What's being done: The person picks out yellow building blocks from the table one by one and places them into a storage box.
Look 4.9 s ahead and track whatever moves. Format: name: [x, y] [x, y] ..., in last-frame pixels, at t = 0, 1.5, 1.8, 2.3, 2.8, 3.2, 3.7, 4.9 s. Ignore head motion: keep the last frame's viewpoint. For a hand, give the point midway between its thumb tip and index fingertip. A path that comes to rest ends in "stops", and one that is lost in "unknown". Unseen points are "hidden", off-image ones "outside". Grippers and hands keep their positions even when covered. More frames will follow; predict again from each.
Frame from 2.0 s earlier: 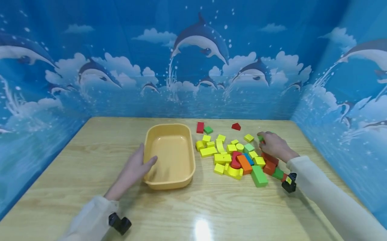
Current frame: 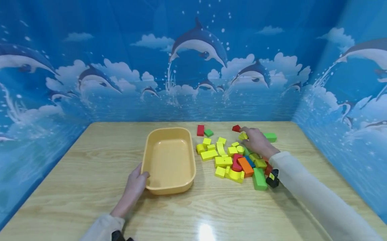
yellow cube block: [243, 136] [180, 183] stops
yellow cube block: [261, 164] [261, 164] [261, 164] [261, 163] [261, 162] [259, 159] [220, 151] [157, 179]
right hand: [240, 137] [180, 183] [186, 169] [247, 158] [260, 165] [255, 162] [212, 151] [154, 181]

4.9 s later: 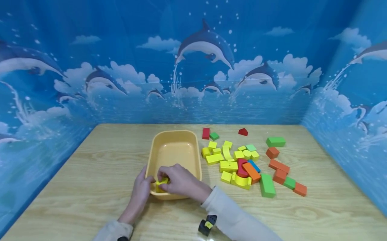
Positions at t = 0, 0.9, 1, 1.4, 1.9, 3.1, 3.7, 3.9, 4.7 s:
yellow arch block: [241, 181] [241, 181] [241, 181] [239, 180] [225, 180] [169, 169] [172, 172] stops
right hand: [159, 185] [182, 177] [196, 177] [241, 185] [228, 188] [168, 176] [208, 148] [236, 151] [254, 156]

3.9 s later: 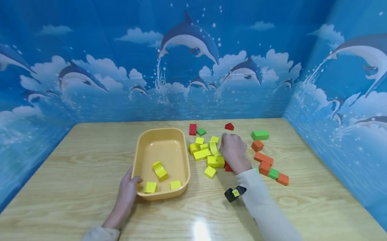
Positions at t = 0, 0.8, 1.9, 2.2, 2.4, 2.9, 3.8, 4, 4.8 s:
small yellow cube block: [240, 149] [240, 148] [181, 149] [163, 164] [164, 164] [166, 165] stops
yellow cube block: [224, 149] [224, 149] [224, 149] [224, 149] [224, 149] [224, 149] [220, 148] [219, 148] [196, 145]
right hand: [223, 146] [241, 151] [181, 150] [164, 163] [167, 164] [166, 165] [215, 142] [219, 146] [193, 147]

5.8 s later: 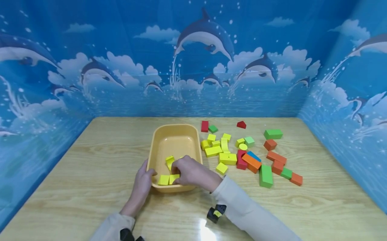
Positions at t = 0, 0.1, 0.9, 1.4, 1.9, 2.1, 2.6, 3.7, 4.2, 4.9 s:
yellow rectangular block with hole: [228, 159] [228, 159] [226, 158] [218, 153] [188, 149] hidden hidden [191, 163] stops
yellow arch block: [225, 145] [225, 145] [225, 145] [225, 145] [225, 145] [225, 145] [225, 145] [224, 145] [216, 133] [161, 154]
right hand: [173, 181] [173, 180] [228, 159] [214, 158] [188, 148] [187, 157] [189, 164] [222, 145] [212, 134] [156, 155]

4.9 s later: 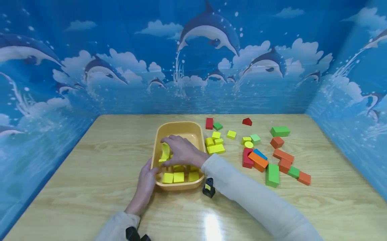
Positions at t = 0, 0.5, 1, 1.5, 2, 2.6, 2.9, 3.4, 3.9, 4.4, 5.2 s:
small yellow block: [246, 140] [246, 140] [246, 140] [246, 140] [246, 140] [241, 139] [228, 138] [189, 157] [187, 165] stops
right hand: [160, 153] [158, 159] [165, 154] [226, 136] [247, 140] [241, 140] [228, 138] [189, 156] [186, 165] [186, 163] [232, 147]

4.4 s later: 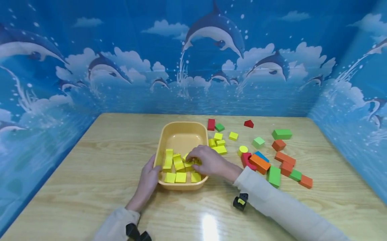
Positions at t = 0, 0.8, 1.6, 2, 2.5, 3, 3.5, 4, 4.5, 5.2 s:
yellow cylinder block: [242, 151] [242, 151] [242, 145] [213, 138] [206, 146] [202, 152] [199, 156] stops
yellow cube block: [233, 136] [233, 136] [233, 136] [233, 136] [233, 136] [233, 136] [233, 136] [233, 136] [232, 137] [198, 139]
right hand: [188, 164] [234, 148] [235, 148] [206, 141] [187, 148] [191, 148] [208, 132] [233, 137] [229, 139] [193, 142]

